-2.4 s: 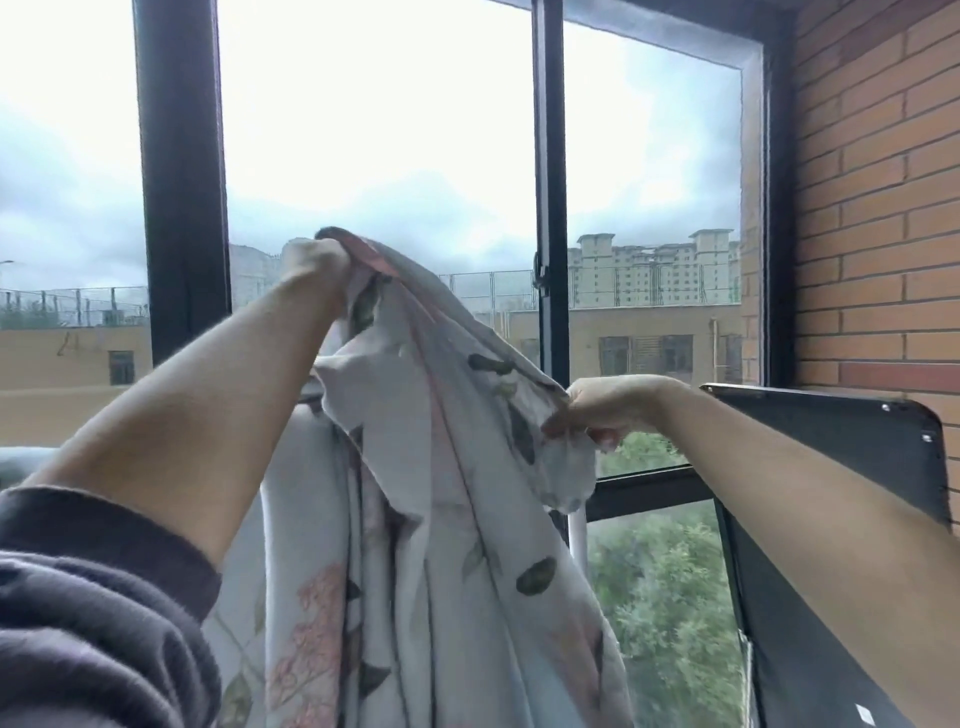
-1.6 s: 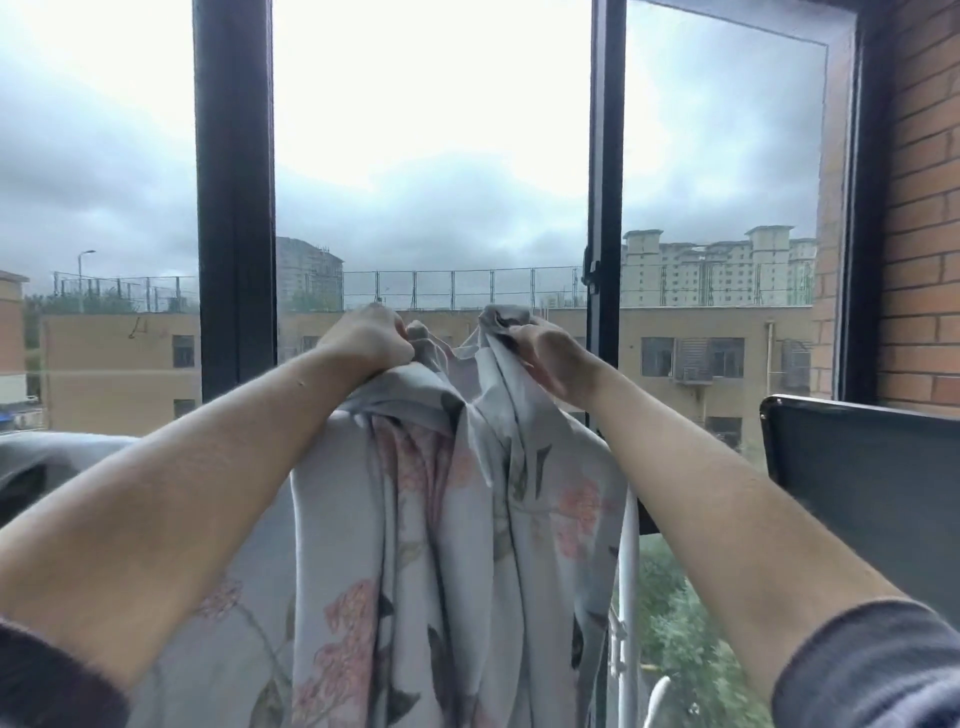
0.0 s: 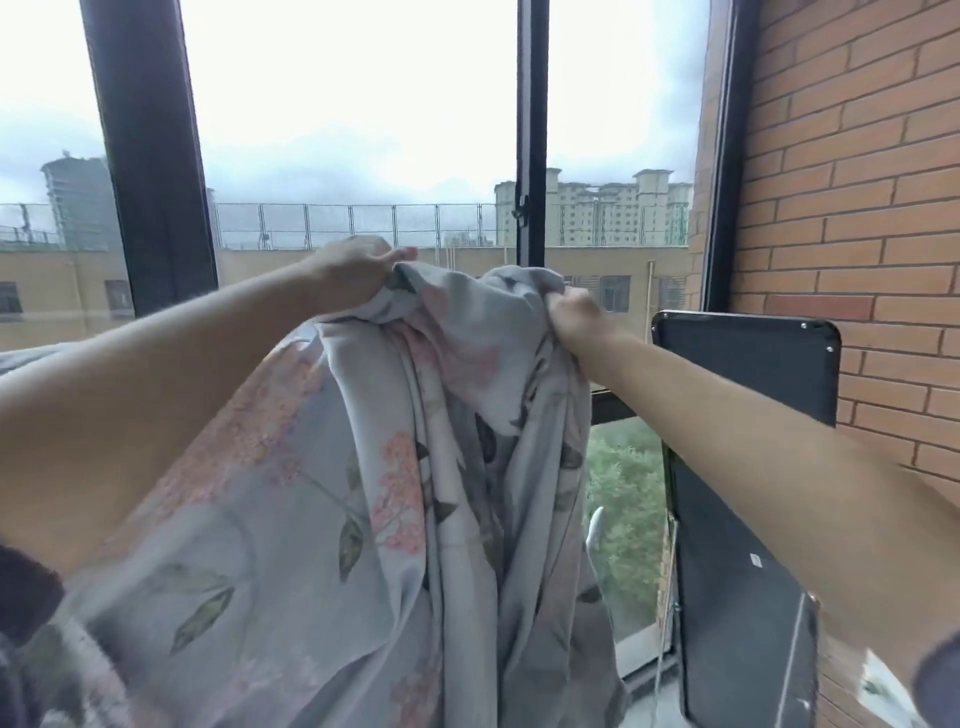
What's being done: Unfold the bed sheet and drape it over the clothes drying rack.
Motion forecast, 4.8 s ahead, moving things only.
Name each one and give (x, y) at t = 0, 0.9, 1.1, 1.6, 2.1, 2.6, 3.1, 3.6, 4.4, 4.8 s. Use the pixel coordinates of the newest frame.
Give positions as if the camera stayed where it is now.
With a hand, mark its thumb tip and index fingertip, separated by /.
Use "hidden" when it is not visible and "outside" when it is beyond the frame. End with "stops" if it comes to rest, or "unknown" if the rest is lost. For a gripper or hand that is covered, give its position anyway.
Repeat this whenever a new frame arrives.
grey floral bed sheet: (375, 518) (332, 496) (325, 492) (350, 514) (360, 535) (360, 537) (350, 536) (303, 593) (270, 708) (226, 686)
left hand: (410, 246)/(397, 270) (246, 279)/(253, 290) (169, 247)/(191, 266) (422, 336)/(399, 326) (378, 303)/(374, 323) (429, 345)/(409, 322) (353, 294)/(329, 290) (366, 423)/(344, 342) (261, 546)/(267, 559) outside
right hand: (544, 288)/(525, 301) (506, 262)/(510, 256) (504, 291)/(497, 285) (471, 314)/(492, 339) (521, 374)/(532, 388) (531, 286)/(524, 311) (490, 292)/(514, 301) (506, 457)/(556, 409) (560, 590)/(596, 562) (279, 506)/(320, 407)

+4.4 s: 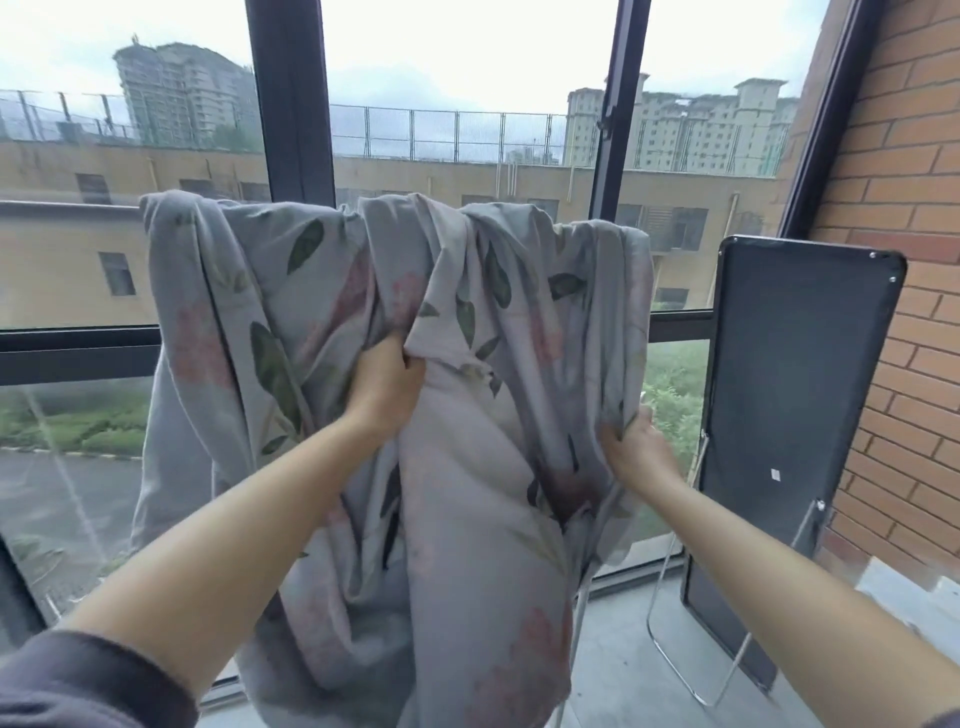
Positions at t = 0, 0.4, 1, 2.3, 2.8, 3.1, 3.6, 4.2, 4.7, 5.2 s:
grey floral bed sheet: (413, 450) (405, 414) (330, 382) (345, 369) (340, 353) (335, 339) (338, 329) (300, 324) (312, 340) (244, 328)
left hand: (411, 351)/(414, 360) (205, 282)/(139, 250) (13, 92)/(22, 80) (232, 212)/(244, 223) (208, 231)/(227, 241) (251, 187)/(263, 199) (240, 189)/(245, 215) (51, 57)/(93, 73) (195, 244)/(208, 295) outside
right hand: (605, 420)/(634, 411) (436, 316)/(462, 256) (454, 207)/(442, 197) (356, 126)/(353, 136) (372, 103)/(326, 95) (334, 62)/(305, 49) (341, 40)/(311, 21) (236, 143)/(244, 99) (273, 117)/(255, 108) (283, 120)/(246, 125)

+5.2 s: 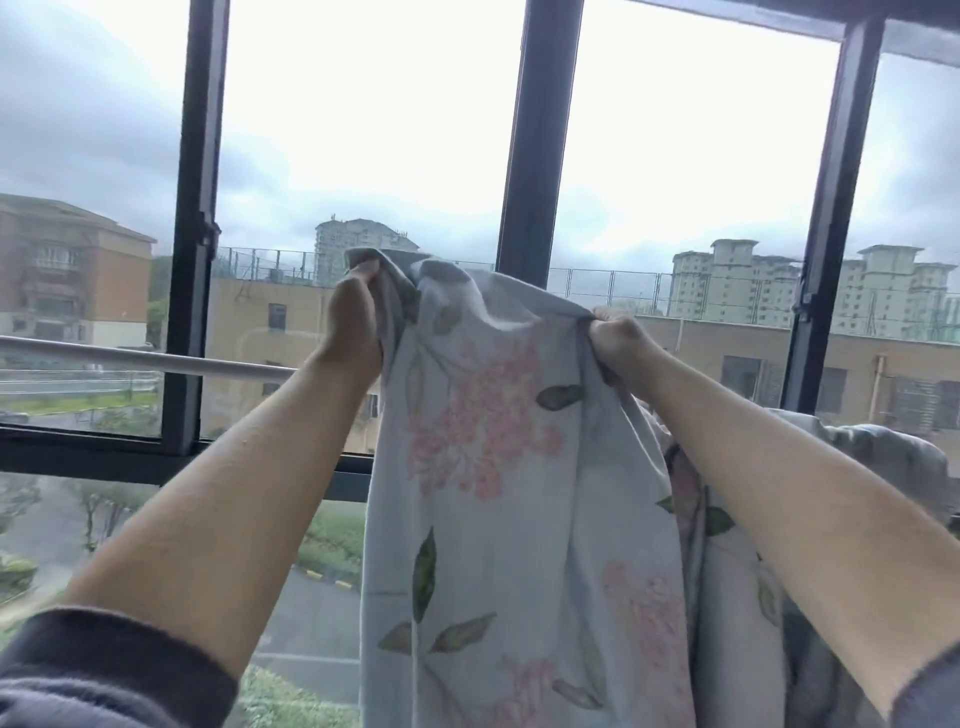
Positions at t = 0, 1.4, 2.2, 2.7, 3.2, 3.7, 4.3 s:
grey floral bed sheet: (570, 518) (317, 526) (257, 530) (179, 493) outside outside (31, 500)
left hand: (383, 267)/(402, 277) (110, 290)/(102, 310) (73, 323)/(124, 338) outside outside outside outside
right hand: (598, 330)/(576, 335) (252, 339)/(276, 343) (239, 310)/(240, 328) (236, 304)/(237, 322) outside/(4, 336) (1, 328)/outside (70, 306)/(39, 313)

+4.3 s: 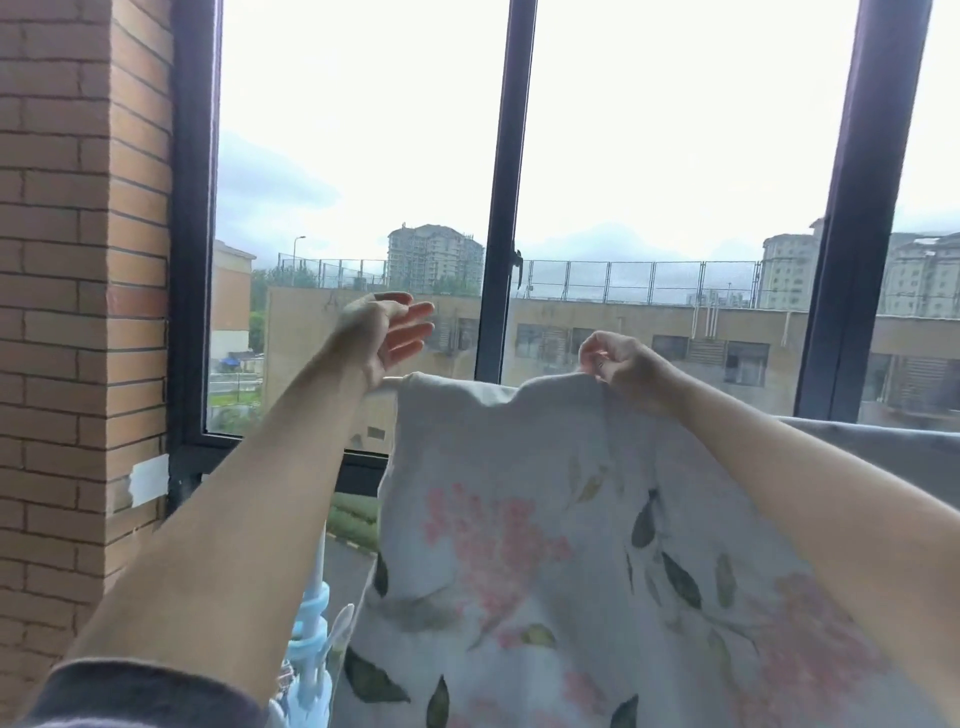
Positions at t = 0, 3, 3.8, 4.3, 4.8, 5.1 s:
grey floral bed sheet: (622, 563) (516, 563) (876, 681) outside outside outside
left hand: (405, 315)/(416, 303) (409, 335)/(418, 361) (895, 493)/(870, 432) outside outside outside
right hand: (587, 358)/(582, 368) (465, 364)/(514, 404) outside outside outside outside

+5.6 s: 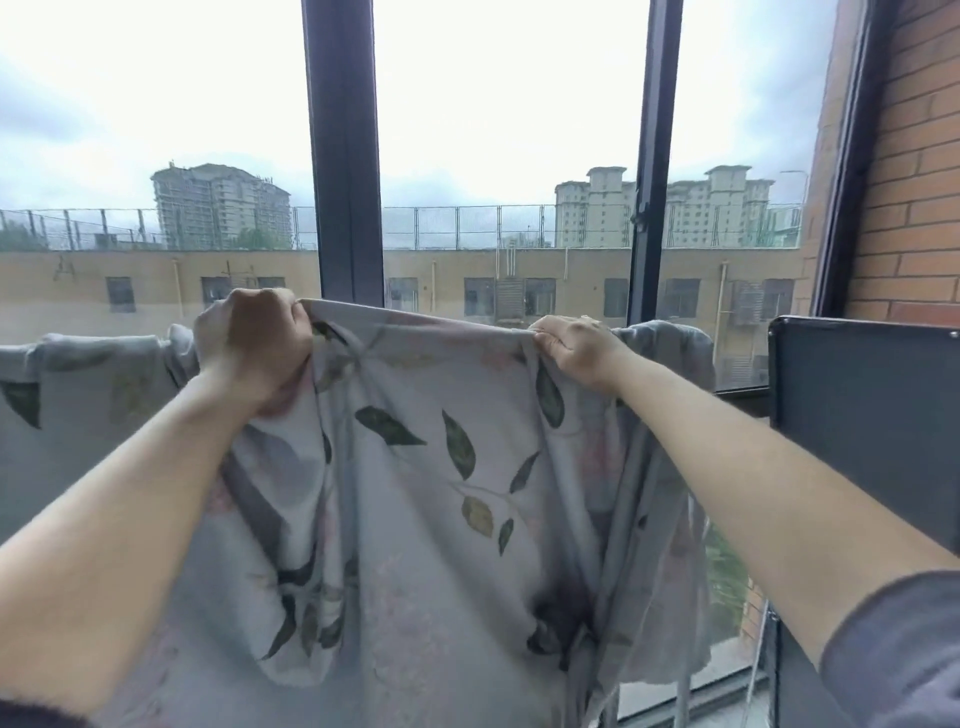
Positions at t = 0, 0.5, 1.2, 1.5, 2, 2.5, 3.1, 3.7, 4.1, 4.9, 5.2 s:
grey floral bed sheet: (382, 518) (445, 513) (536, 498) (544, 479) (502, 499) (536, 518) (547, 548) (519, 633) (485, 659) (553, 726) outside
left hand: (295, 298)/(287, 324) (539, 339)/(515, 331) (566, 331)/(543, 332) (496, 272)/(482, 285) (633, 415)/(635, 416) (621, 553)/(616, 539) (617, 564)/(636, 568) (616, 524)/(639, 546) (593, 490)/(627, 511) (770, 644)/(694, 548) (761, 551)/(730, 572)
right hand: (538, 333)/(531, 339) (683, 362)/(735, 358) (795, 204)/(768, 215) (854, 209)/(825, 220) (812, 259)/(791, 272) (797, 283)/(782, 295) (759, 330)/(760, 340) (765, 418)/(761, 398) (770, 648)/(755, 643) outside/(951, 452) outside

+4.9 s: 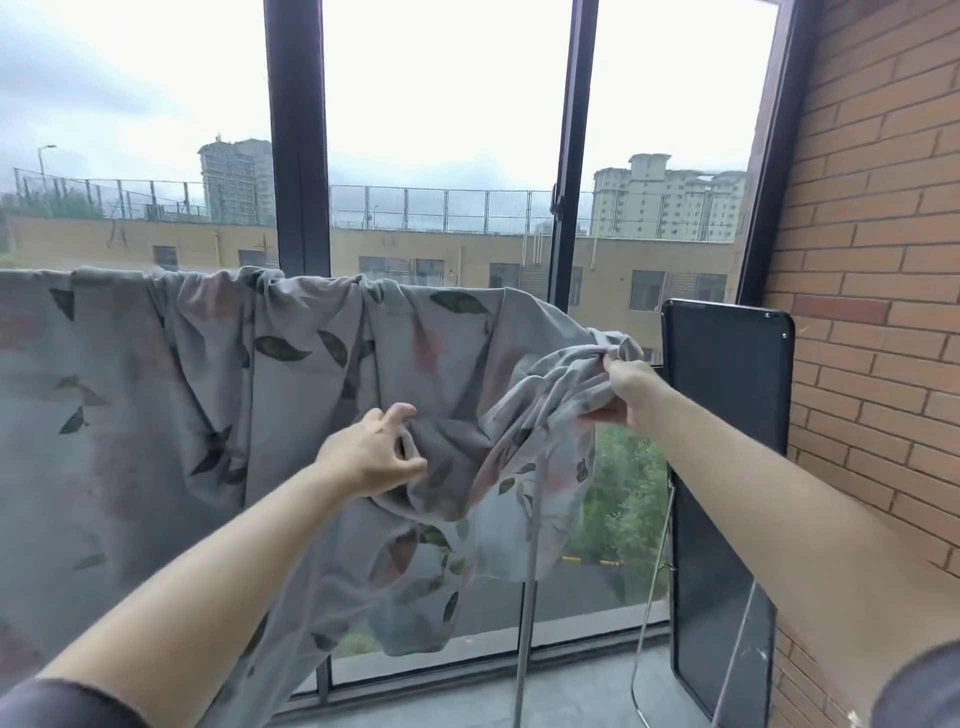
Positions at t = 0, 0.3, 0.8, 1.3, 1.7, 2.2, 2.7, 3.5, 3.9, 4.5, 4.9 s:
grey floral bed sheet: (270, 465) (280, 461) (269, 482) (255, 480) (206, 484) (263, 439) (248, 404) (241, 388) (248, 377) (260, 368) (272, 364)
left hand: (424, 457)/(411, 411) (439, 410)/(430, 427) (385, 292)/(388, 314) (338, 365)/(332, 348) (384, 479)/(314, 411) (189, 266)/(187, 269) (228, 206)/(228, 213) (284, 318)/(277, 287) (229, 259)/(241, 277) (255, 232)/(271, 232) (259, 242)/(273, 245)
right hand: (605, 349)/(586, 366) (558, 256)/(548, 256) (436, 386)/(449, 394) (417, 310)/(412, 325) (411, 246)/(392, 255) (440, 256)/(452, 244) (325, 360)/(306, 361) (348, 172)/(368, 188) (352, 184)/(366, 188) (332, 238)/(321, 242) (385, 109)/(385, 133)

